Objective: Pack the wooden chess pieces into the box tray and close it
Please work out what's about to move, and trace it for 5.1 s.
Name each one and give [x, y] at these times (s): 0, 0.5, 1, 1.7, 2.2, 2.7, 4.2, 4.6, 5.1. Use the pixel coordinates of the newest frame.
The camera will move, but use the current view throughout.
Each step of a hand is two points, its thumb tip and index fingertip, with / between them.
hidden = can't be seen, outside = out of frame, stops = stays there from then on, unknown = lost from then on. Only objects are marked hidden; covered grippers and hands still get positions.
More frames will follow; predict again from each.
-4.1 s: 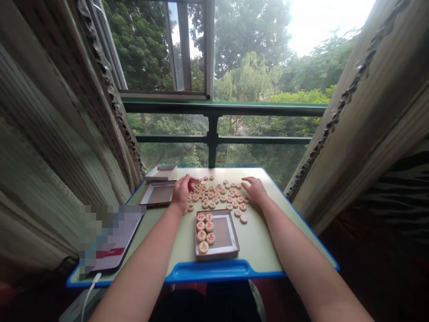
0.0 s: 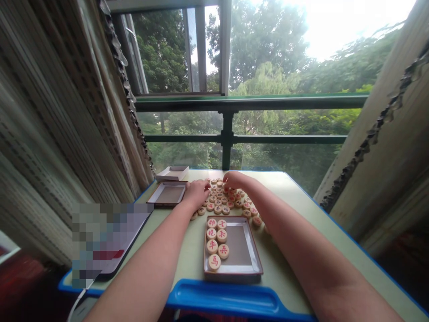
left hand: [209, 190]/[210, 190] [205, 190]/[210, 192] [203, 195]/[206, 195] [200, 192]/[202, 191] [200, 190]/[202, 186] [197, 191]/[202, 188] [200, 190]/[202, 188] [188, 184]/[193, 175] [198, 184]/[206, 177]
right hand: [226, 189]/[223, 184] [230, 187]/[224, 185] [221, 187]/[219, 185] [222, 183]/[218, 181] [215, 186]/[209, 184] [216, 189]/[212, 185] [220, 182]/[217, 181] [220, 181]/[217, 180] [224, 175]/[217, 175]

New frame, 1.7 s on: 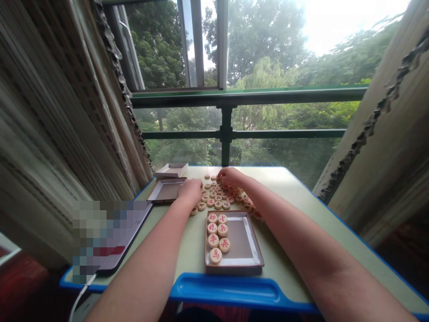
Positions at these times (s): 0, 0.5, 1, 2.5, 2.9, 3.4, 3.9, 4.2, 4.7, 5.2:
left hand: [200, 188]/[202, 187] [200, 185]/[202, 182] [196, 187]/[202, 184] [199, 185]/[201, 183] [187, 179]/[192, 171] [198, 180]/[205, 172] [207, 178]/[211, 169] [226, 181]/[226, 176] [253, 203]/[253, 205] [247, 199]/[248, 203]
right hand: [222, 178]/[218, 177] [215, 181]/[209, 180] [216, 184]/[212, 180] [220, 177]/[216, 176] [220, 176]/[217, 175] [223, 171]/[217, 170] [231, 160]/[224, 159] [250, 176]/[242, 174] [266, 227]/[265, 226] [270, 222]/[269, 223]

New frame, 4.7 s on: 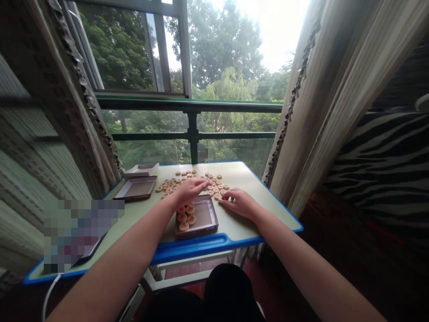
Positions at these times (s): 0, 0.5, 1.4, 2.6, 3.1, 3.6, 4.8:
round wooden chess piece with red character: hidden hidden hidden [219, 186] [217, 187] [210, 183] [198, 189]
left hand: [210, 183]/[212, 187] [207, 182]/[209, 187] [158, 159]/[187, 158] [203, 182]/[205, 183] [203, 176]/[202, 180] [209, 185]/[210, 181] [198, 195]/[195, 192]
right hand: [222, 201]/[222, 201] [225, 198]/[225, 199] [221, 179]/[218, 176] [218, 187]/[215, 186] [216, 188]/[217, 187] [210, 184]/[212, 183] [199, 193]/[198, 189]

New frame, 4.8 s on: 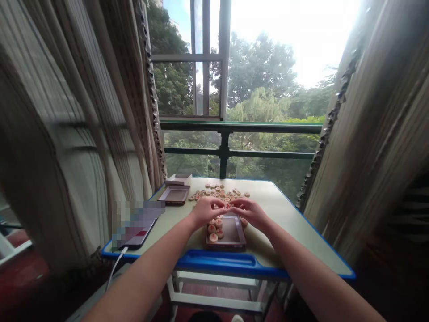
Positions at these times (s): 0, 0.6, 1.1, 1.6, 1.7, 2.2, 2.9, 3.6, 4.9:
round wooden chess piece with red character: [228, 206] [227, 240] [227, 236] [228, 233] [228, 232] [226, 233] [224, 216] [220, 226] [219, 230]
left hand: [228, 211]/[225, 208] [217, 208]/[216, 208] [215, 205]/[213, 210] [212, 204]/[210, 211] [213, 204]/[210, 211] [215, 206]/[213, 213] [223, 221]/[224, 217] [206, 207]/[210, 207] [206, 206]/[211, 208]
right hand: [229, 209]/[228, 206] [230, 221]/[229, 219] [226, 236]/[227, 233] [228, 234]/[229, 229] [230, 234]/[227, 228] [228, 232]/[227, 229] [226, 219]/[226, 214] [220, 232]/[221, 226] [224, 221]/[225, 224]

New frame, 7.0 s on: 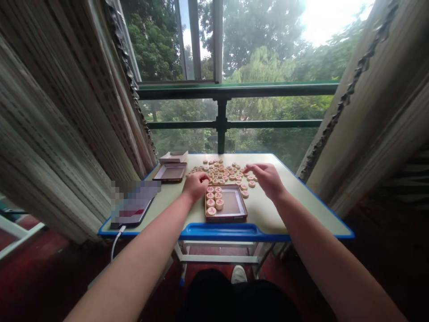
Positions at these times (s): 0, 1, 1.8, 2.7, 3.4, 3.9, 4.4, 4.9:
round wooden chess piece with red character: [245, 193] [245, 193] [245, 188] [243, 171] [242, 170] [241, 172] stops
left hand: [206, 180]/[210, 182] [231, 167]/[231, 161] [230, 165]/[231, 167] [243, 176]/[243, 172] [241, 174]/[241, 170] [241, 178]/[241, 171] stops
right hand: [247, 167]/[243, 175] [248, 189]/[245, 186] [248, 189]/[247, 186] [244, 175]/[244, 171] [242, 174]/[243, 172] [241, 177]/[243, 174] stops

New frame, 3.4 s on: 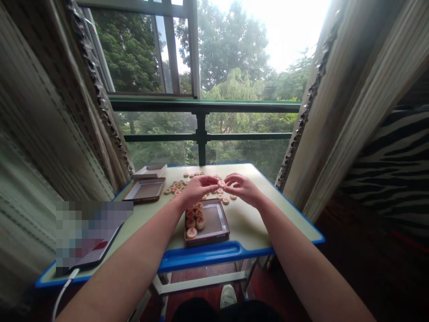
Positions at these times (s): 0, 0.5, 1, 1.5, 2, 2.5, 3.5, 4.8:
round wooden chess piece with red character: [222, 183] [221, 185] [221, 186] [221, 188] [217, 197] [211, 221] [205, 231] [201, 232]
left hand: [221, 187]/[221, 183] [221, 192]/[221, 184] [220, 191]/[221, 186] [221, 193]/[221, 187] [214, 200]/[217, 193] [206, 202]/[205, 201] [191, 215]/[186, 222] [187, 212]/[183, 220]
right hand: [223, 187]/[223, 185] [221, 190]/[223, 186] [221, 190]/[222, 186] [220, 192]/[222, 188] [218, 201]/[218, 196] [214, 226]/[213, 219] [209, 231]/[210, 228] [206, 231]/[208, 226]

